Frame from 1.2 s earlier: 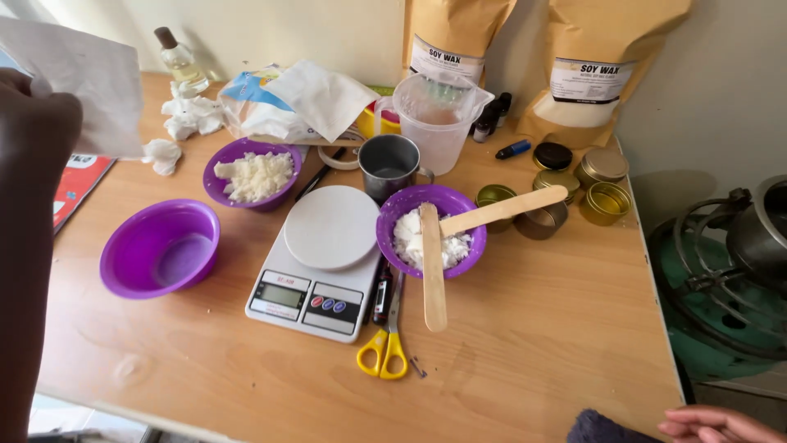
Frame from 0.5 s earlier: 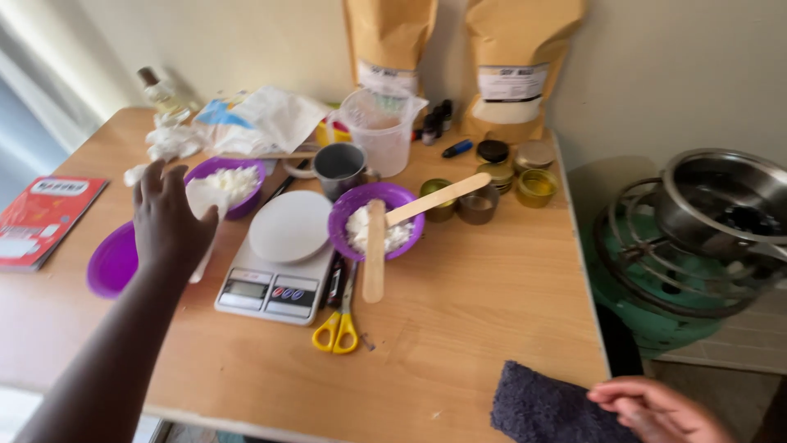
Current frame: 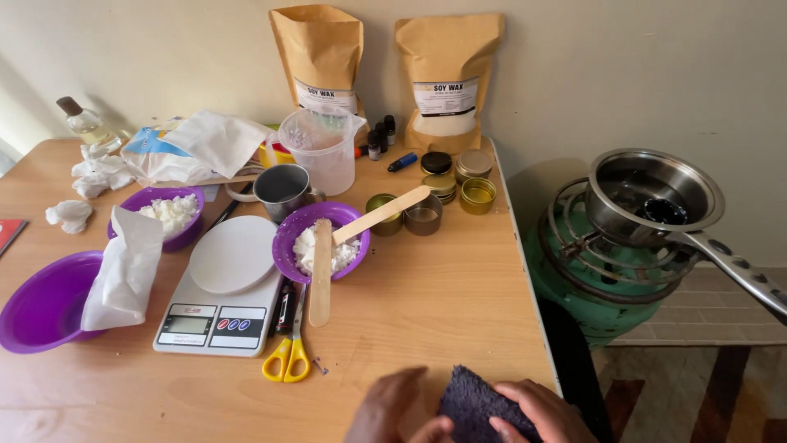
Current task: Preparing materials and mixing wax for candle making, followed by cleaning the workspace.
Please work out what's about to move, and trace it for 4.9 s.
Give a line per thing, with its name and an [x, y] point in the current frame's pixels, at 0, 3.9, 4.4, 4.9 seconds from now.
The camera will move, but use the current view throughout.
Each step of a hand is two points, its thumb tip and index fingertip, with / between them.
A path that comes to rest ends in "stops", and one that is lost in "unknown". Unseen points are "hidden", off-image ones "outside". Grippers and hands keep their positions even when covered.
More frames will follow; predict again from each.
dark gray cloth: [480, 409] [424, 434] [455, 424] [450, 391]
left hand: [451, 428]/[423, 370] [462, 438]/[455, 432] [446, 422]/[452, 378] [338, 348]/[373, 325]

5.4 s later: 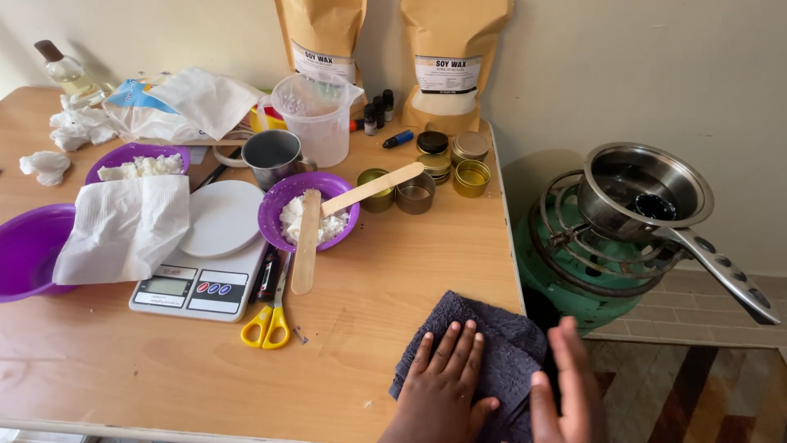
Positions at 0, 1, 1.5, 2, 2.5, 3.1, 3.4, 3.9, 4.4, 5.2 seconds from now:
dark gray cloth: [473, 363] [444, 271] [444, 296] [442, 384] [429, 364] [417, 290] [416, 280] [423, 310] [425, 373] [465, 359]
left hand: [502, 401]/[483, 336] [459, 279]/[452, 239] [459, 317]/[455, 270] [451, 441]/[448, 383] [456, 374]/[449, 319] [437, 281]/[429, 243] [436, 265]/[426, 232] [441, 326]/[432, 280] [426, 413]/[440, 360] [426, 346]/[441, 309]
right hand: [533, 378]/[541, 333] [460, 262]/[457, 230] [456, 308]/[460, 266] outside/[461, 402] [462, 387]/[455, 335] [446, 292]/[436, 254] [441, 276]/[432, 242] [447, 330]/[441, 287] outside/[458, 380] [509, 346]/[510, 335]

